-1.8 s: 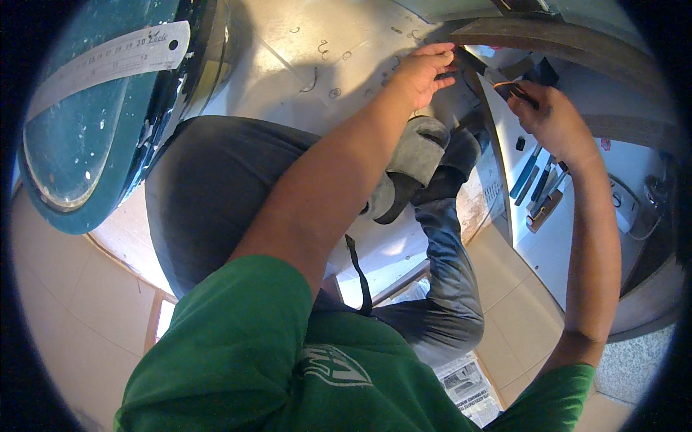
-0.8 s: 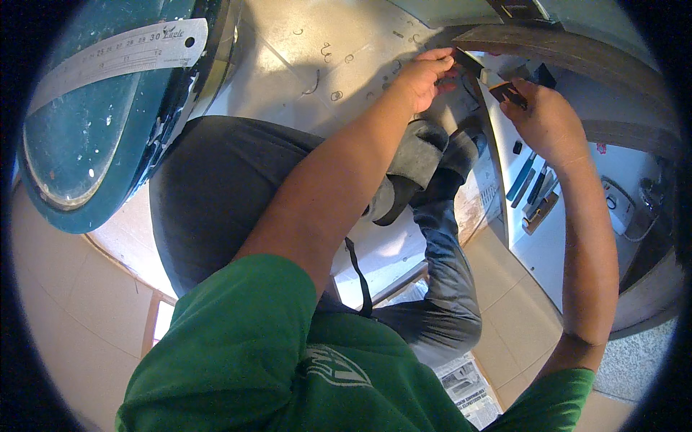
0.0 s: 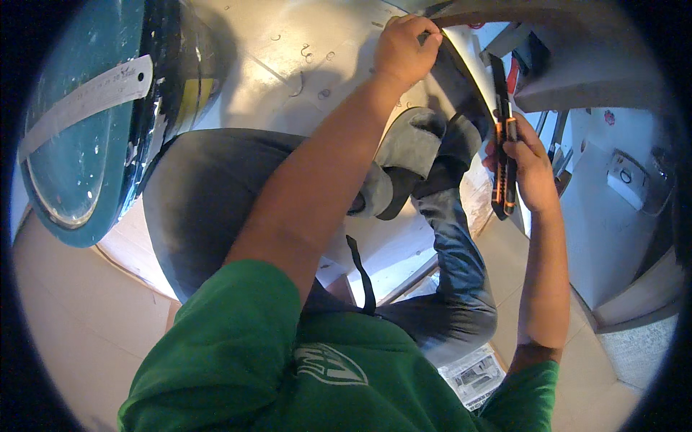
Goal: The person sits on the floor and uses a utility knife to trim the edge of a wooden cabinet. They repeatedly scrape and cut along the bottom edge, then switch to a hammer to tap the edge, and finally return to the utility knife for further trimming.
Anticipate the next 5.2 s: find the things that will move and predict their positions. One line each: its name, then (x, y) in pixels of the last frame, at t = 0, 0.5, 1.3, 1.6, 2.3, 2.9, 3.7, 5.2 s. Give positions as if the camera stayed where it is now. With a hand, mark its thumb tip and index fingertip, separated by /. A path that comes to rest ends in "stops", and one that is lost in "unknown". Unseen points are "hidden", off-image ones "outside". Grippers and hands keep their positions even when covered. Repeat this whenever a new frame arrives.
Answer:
black and orange utility knife: (504, 140) (490, 104) (482, 88) (479, 86) (477, 93) (475, 90) (477, 85) (487, 69)
left hand: (441, 39)/(436, 31) (439, 34)/(432, 30) (422, 32)/(426, 33) (423, 33)/(427, 31) (421, 31)/(425, 28) (426, 31)/(431, 30) (433, 34)/(433, 29) (432, 33)/(432, 28)
right hand: (507, 142)/(495, 118) (480, 77)/(483, 74) (470, 66)/(470, 62) (466, 68)/(469, 67) (461, 66)/(462, 48) (460, 69)/(459, 48) (470, 71)/(463, 45) (473, 63)/(465, 41)

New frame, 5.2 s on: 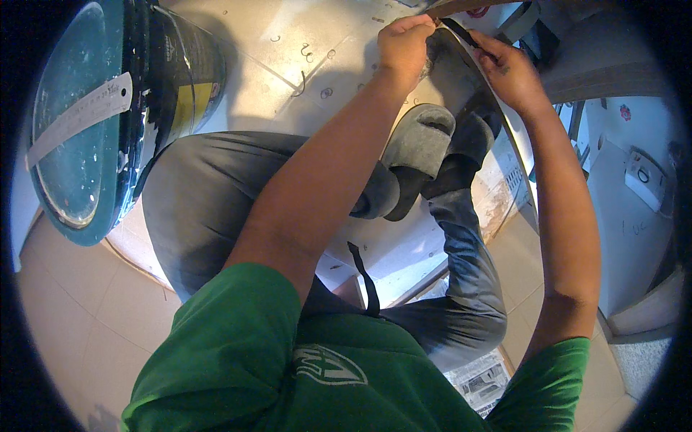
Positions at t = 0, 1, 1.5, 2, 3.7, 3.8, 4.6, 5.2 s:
black and orange utility knife: (493, 60) (489, 63) (486, 63) (486, 61) (487, 59) (488, 59) (484, 201) (442, 235)
left hand: (432, 25)/(432, 20) (432, 25)/(432, 19) (432, 27)/(431, 18) (432, 27)/(430, 19) (434, 28)/(432, 20) (434, 28)/(432, 21) (439, 22)/(432, 25) (431, 15)/(418, 17)
right hand: (479, 55)/(468, 33) (479, 61)/(468, 35) (480, 60)/(462, 33) (483, 58)/(459, 30) (481, 61)/(459, 34) (481, 60)/(460, 34) (482, 193)/(490, 168) (445, 219)/(450, 198)

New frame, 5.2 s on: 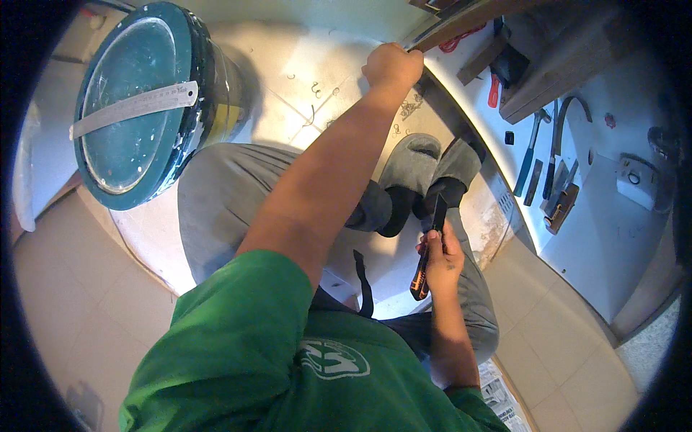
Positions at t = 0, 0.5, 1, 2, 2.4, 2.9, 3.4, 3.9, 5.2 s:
black and orange utility knife: (430, 246) (431, 247) (428, 247) (425, 245) (424, 247) (422, 248) (420, 247) (425, 242) (492, 88)
right hand: (433, 231)/(437, 213) (432, 235)/(435, 217) (427, 236)/(431, 219) (426, 231)/(429, 215) (424, 232)/(427, 216) (421, 232)/(425, 217) (419, 233)/(423, 218) (427, 226)/(431, 211) (481, 61)/(495, 49)

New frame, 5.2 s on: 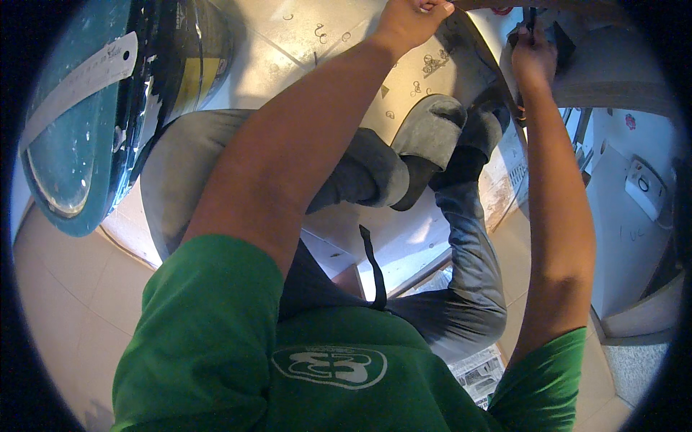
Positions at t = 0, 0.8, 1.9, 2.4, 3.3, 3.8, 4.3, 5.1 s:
black and orange utility knife: (528, 59) (530, 70) (531, 70) (531, 68) (533, 71) (533, 62) (535, 61) (542, 83)
left hand: (452, 7)/(442, 6) (454, 4)/outside (448, 3)/(448, 3) (445, 4)/outside (448, 5)/outside (437, 1)/(444, 8) (446, 10)/(451, 11) (446, 2)/(447, 6)
right hand: (522, 28)/(536, 20) (466, 15)/(484, 12) (460, 20)/(481, 14) (458, 15)/(482, 14) (458, 16)/(483, 13) (481, 42)/(497, 30) (521, 65)/(536, 58) (521, 89)/(548, 80)

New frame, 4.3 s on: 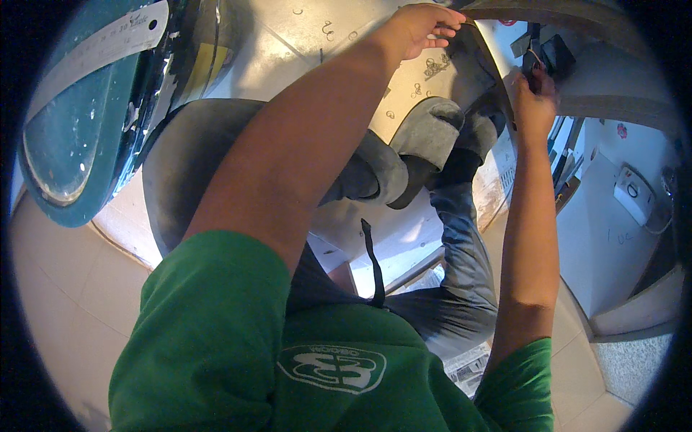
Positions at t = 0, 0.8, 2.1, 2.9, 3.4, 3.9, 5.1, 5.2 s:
black and orange utility knife: (534, 71) (540, 93) (526, 84) (529, 78) (528, 76) (527, 73) (498, 117) (495, 116)
left hand: (453, 17)/(458, 18) (454, 10)/(453, 14) (495, 42)/(494, 57) (502, 41)/(504, 56) (499, 39)/(505, 59) (499, 39)/(505, 58) (461, 16)/(455, 8) (460, 15)/(456, 10)
right hand: (521, 74)/(534, 69) (519, 97)/(545, 90) (519, 98)/(524, 65) (529, 89)/(530, 61) (530, 86)/(531, 59) (529, 84)/(530, 58) (507, 76)/(499, 78) (497, 69)/(491, 73)

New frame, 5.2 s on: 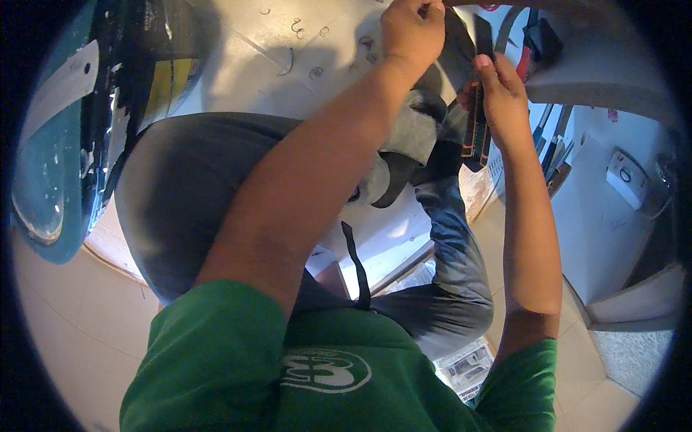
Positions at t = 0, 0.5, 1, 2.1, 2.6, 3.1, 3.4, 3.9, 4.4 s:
black and orange utility knife: (478, 106) (474, 89) (477, 85) (485, 90) (480, 69) (479, 67) (484, 61) (487, 50) (493, 49)
right hand: (478, 56)/(472, 60) (467, 42)/(465, 50) (468, 40)/(467, 51) (470, 38)/(468, 53) (466, 39)/(470, 48) (466, 39)/(469, 48) (471, 43)/(477, 43) (472, 40)/(475, 34) (480, 44)/(483, 37)

